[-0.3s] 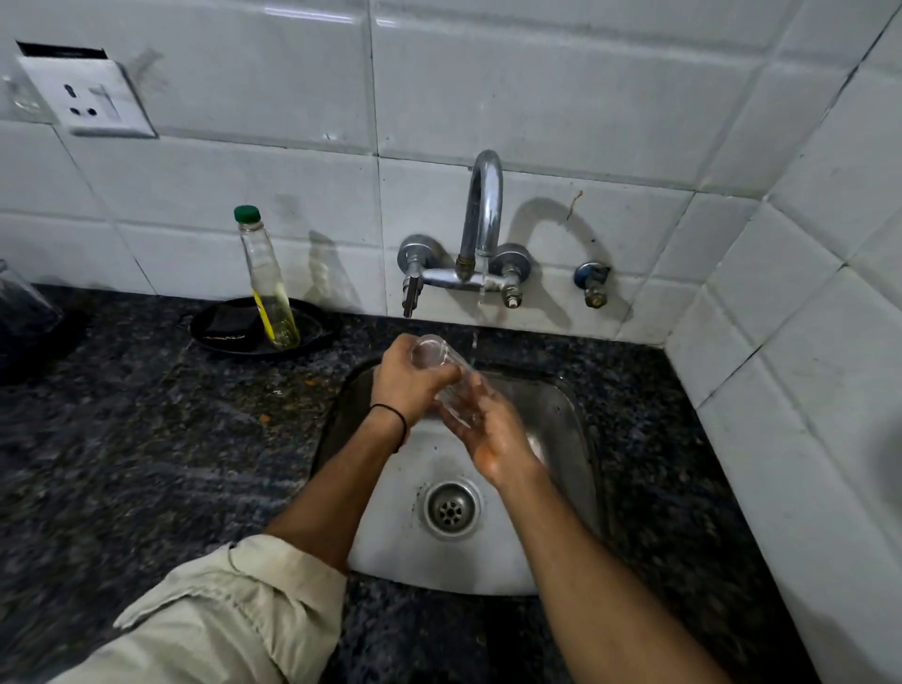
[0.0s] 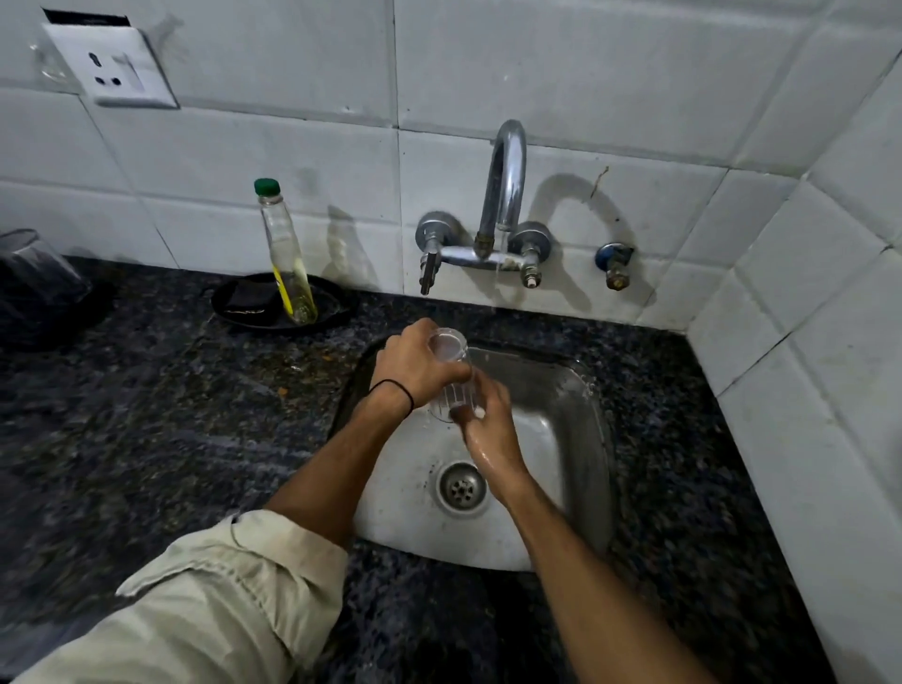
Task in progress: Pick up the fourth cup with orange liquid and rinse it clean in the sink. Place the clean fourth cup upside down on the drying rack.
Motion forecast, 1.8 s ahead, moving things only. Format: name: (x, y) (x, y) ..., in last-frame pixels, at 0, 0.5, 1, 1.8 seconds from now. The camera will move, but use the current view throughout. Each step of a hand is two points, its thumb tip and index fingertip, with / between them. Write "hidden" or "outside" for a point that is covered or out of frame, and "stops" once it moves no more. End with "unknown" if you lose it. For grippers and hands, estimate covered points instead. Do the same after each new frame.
clear drinking glass: (450, 375) (393, 370) (157, 310) outside
left hand: (475, 369)/(446, 347) (378, 343)/(376, 338) (64, 360)/(74, 361) outside
right hand: (451, 400)/(462, 367) (363, 397)/(390, 360) (118, 344)/(159, 319) outside/(20, 291)

